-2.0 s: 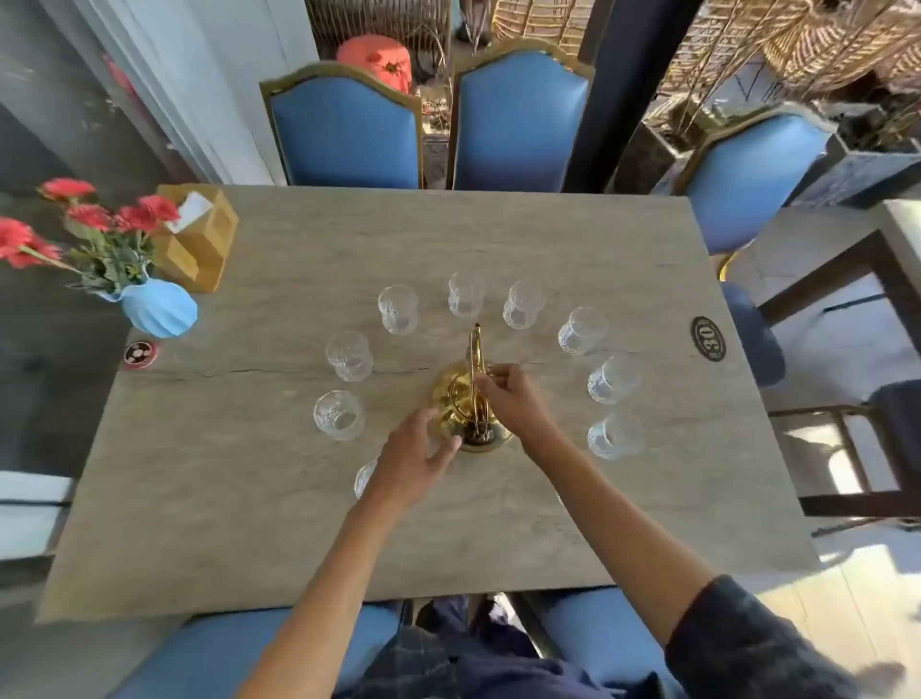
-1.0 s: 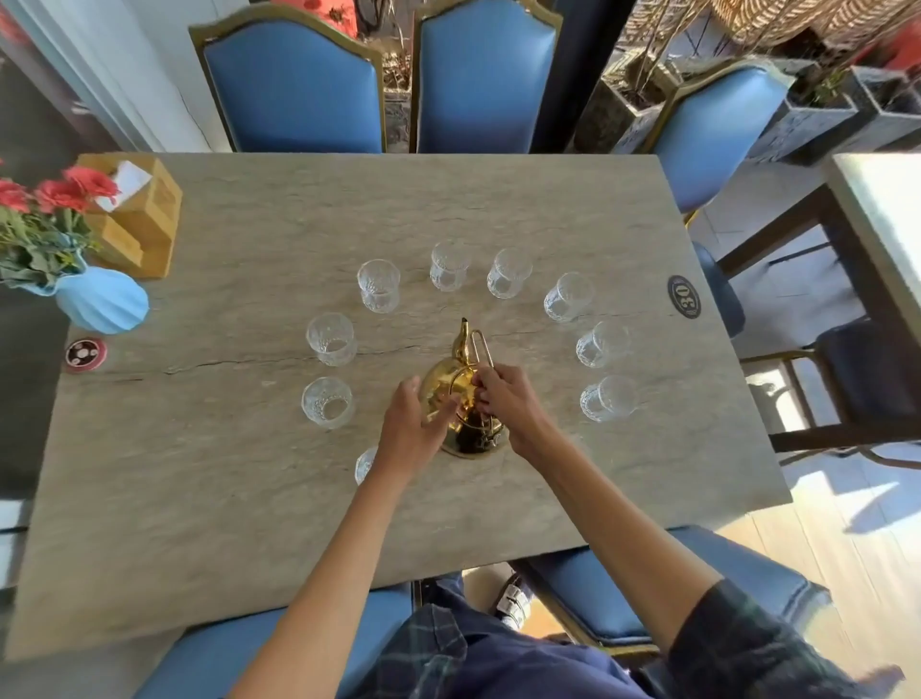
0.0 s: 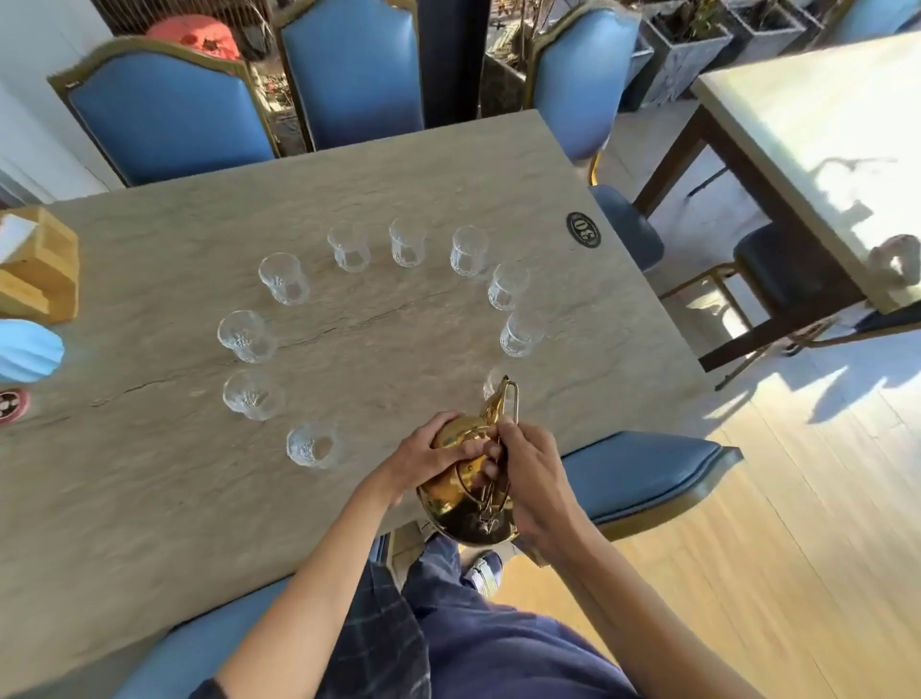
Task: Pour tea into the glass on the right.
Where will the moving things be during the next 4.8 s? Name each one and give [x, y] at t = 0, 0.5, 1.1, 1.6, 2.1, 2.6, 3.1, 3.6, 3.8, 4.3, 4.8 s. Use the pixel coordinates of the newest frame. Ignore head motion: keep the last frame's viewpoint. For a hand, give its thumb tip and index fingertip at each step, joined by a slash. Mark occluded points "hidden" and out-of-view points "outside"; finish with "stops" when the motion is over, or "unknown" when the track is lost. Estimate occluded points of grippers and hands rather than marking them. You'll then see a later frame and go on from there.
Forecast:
left hand: [488, 446]/[470, 416] [500, 438]/[477, 419] [503, 427]/[475, 418] [500, 432]/[473, 422] [501, 434]/[472, 422] [501, 431]/[474, 419] stops
right hand: [498, 420]/[482, 436] [518, 412]/[503, 423] [520, 399]/[508, 410] stops

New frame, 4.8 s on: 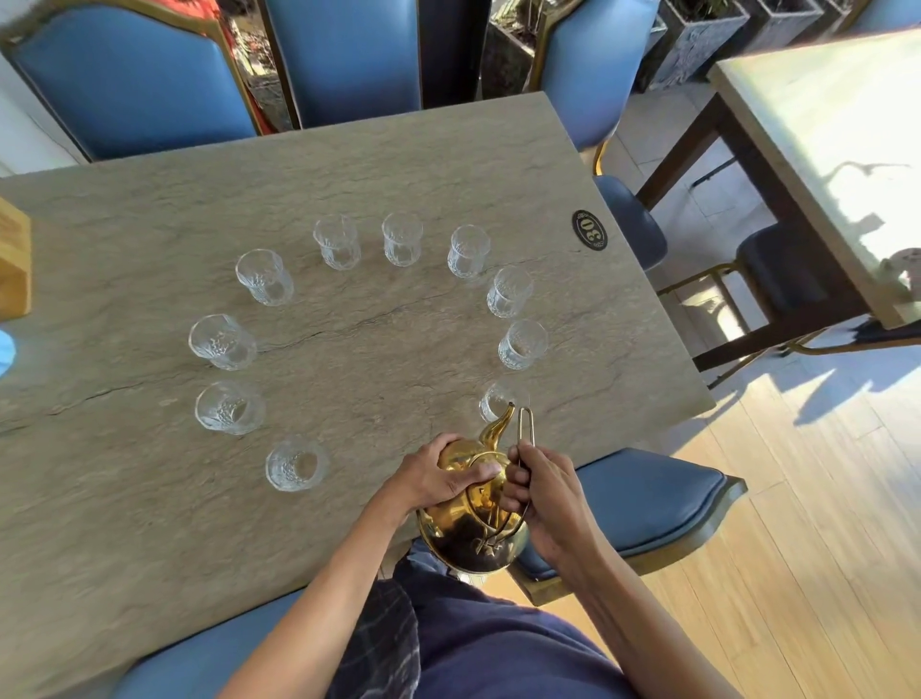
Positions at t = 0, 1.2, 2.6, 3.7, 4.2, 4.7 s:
golden teapot: [473, 507] [602, 443] [621, 432] stops
left hand: [502, 465]/[467, 441] [603, 400]/[546, 403] [611, 394]/[564, 410] stops
right hand: [518, 444]/[505, 453] [602, 369]/[595, 391] [604, 360]/[603, 387] stops

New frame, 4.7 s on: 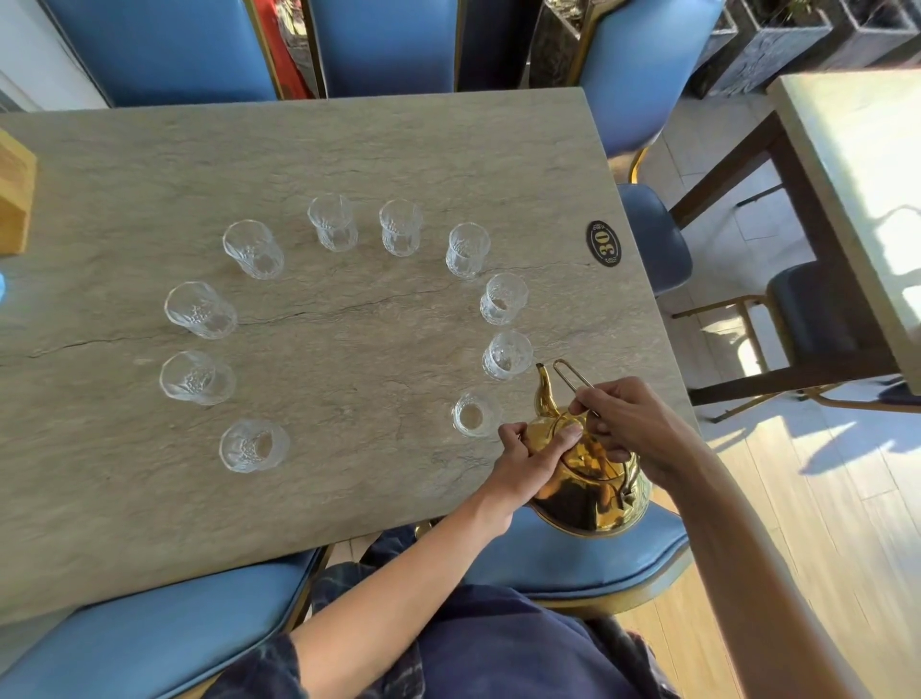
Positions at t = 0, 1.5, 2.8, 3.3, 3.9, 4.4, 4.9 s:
golden teapot: [584, 474] [583, 442] [562, 385] stops
left hand: [577, 428]/[537, 434] [590, 407]/[536, 402] [563, 338]/[518, 349] stops
right hand: [575, 395]/[570, 422] [591, 367]/[586, 400] [560, 295]/[550, 319] stops

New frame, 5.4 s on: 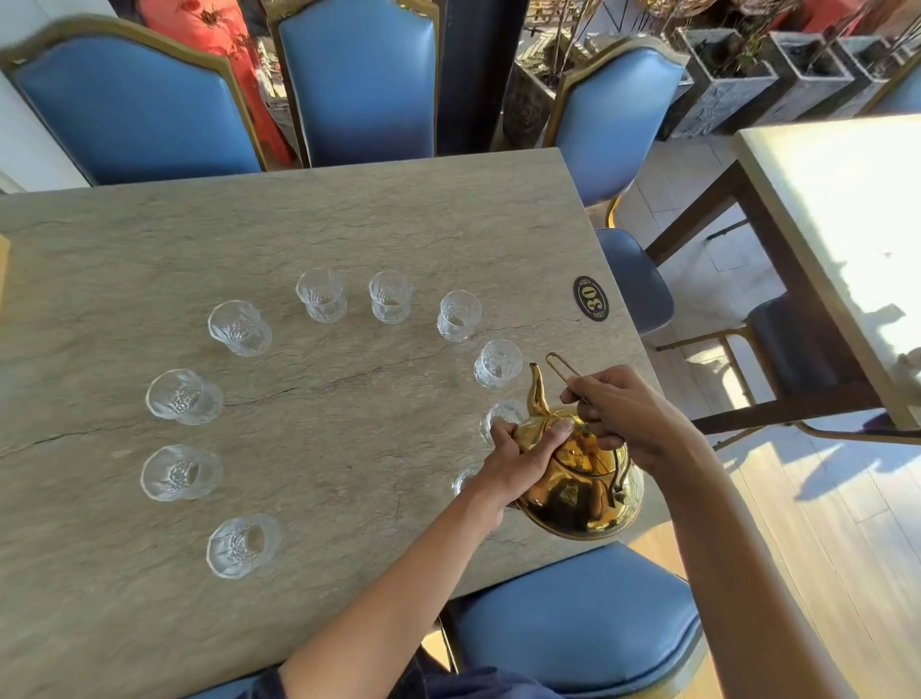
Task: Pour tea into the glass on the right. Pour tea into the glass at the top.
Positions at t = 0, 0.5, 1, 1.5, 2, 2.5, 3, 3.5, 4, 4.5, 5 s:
golden teapot: [577, 474] [577, 474] [578, 474] [571, 472] [536, 427] [499, 397] [501, 396] [502, 397] [508, 399] stops
left hand: [569, 418]/[527, 428] [568, 420]/[525, 430] [570, 422]/[528, 432] [571, 419]/[524, 429] [546, 380]/[497, 384] [501, 343]/[467, 364] [497, 343]/[466, 364] [498, 343]/[465, 363] [503, 345]/[470, 366] stops
right hand: [566, 385]/[559, 408] [565, 387]/[558, 409] [567, 384]/[560, 406] [566, 385]/[557, 405] [548, 348]/[541, 369] [498, 308]/[490, 325] [494, 302]/[487, 322] [495, 303]/[489, 321] stops

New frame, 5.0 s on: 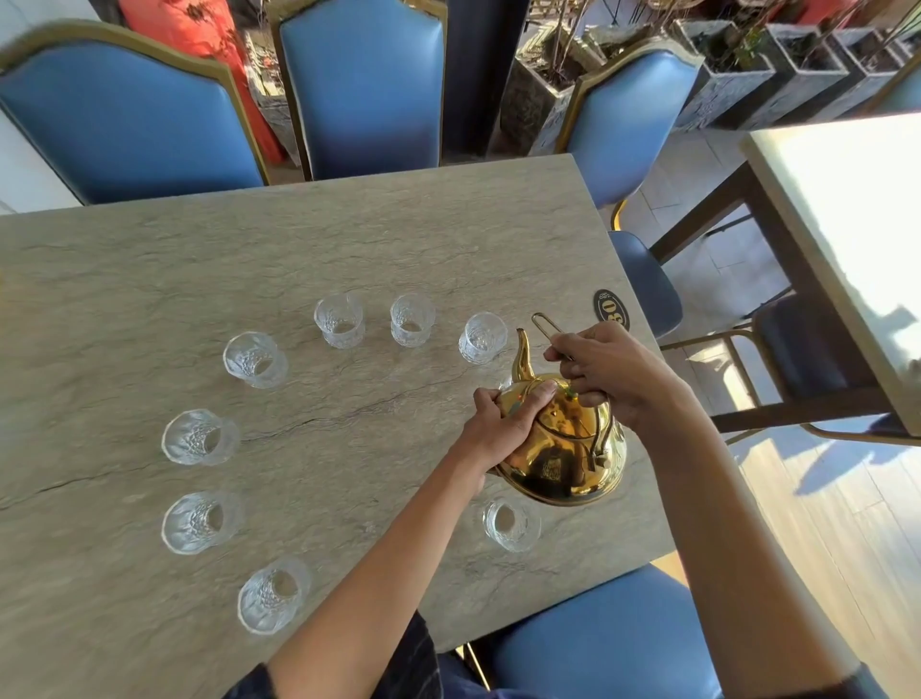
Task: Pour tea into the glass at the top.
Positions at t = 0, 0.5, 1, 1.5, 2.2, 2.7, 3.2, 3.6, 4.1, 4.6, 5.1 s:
golden teapot: [561, 441] [559, 438] [558, 436] [560, 436] [550, 431] [513, 410] [480, 399] [480, 402] [485, 406] [490, 404] [493, 405]
left hand: [551, 381]/[509, 399] [550, 379]/[508, 397] [548, 378]/[507, 395] [548, 377]/[508, 394] [543, 379]/[503, 390] [505, 360]/[468, 371] [462, 346]/[435, 371] [461, 349]/[434, 376] [465, 351]/[437, 379] stops
right hand: [550, 342]/[545, 363] [549, 340]/[545, 363] [547, 338]/[542, 360] [548, 337]/[543, 361] [543, 343]/[535, 365] [500, 326]/[497, 348] [452, 306]/[449, 326] [450, 310]/[447, 332] stops

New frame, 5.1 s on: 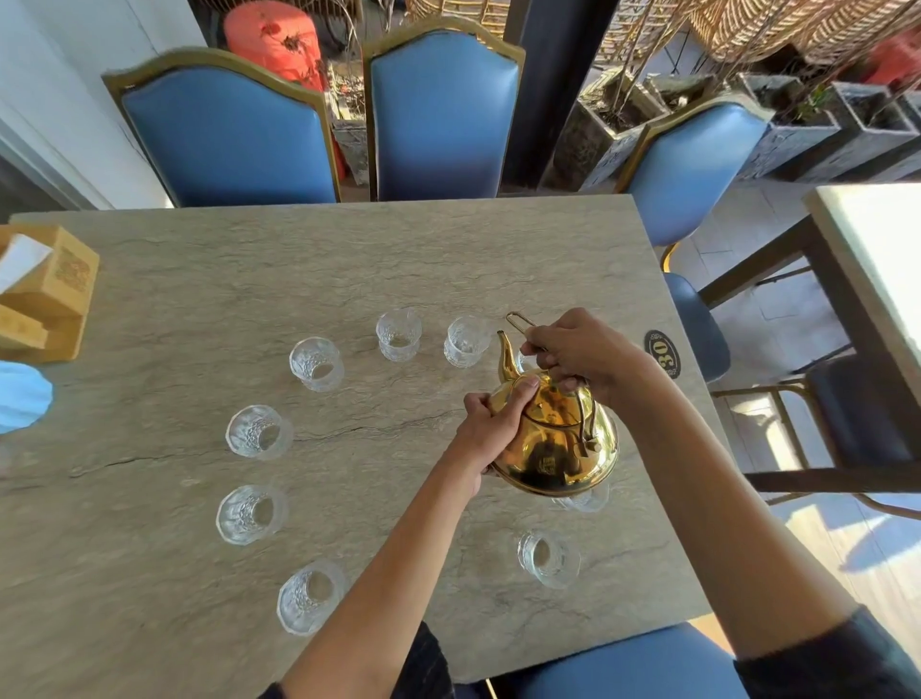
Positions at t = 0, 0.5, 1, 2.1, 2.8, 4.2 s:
golden teapot: [553, 434] [555, 431] [555, 431] [559, 430] [558, 431] [473, 414]
left hand: [536, 376]/[499, 401] [536, 372]/[500, 398] [535, 372]/[499, 399] [537, 371]/[502, 398] [537, 372]/[502, 398] [448, 360]/[423, 393]
right hand: [529, 337]/[524, 358] [530, 335]/[525, 357] [530, 335]/[525, 356] [532, 331]/[526, 354] [533, 332]/[527, 355] [436, 322]/[430, 340]

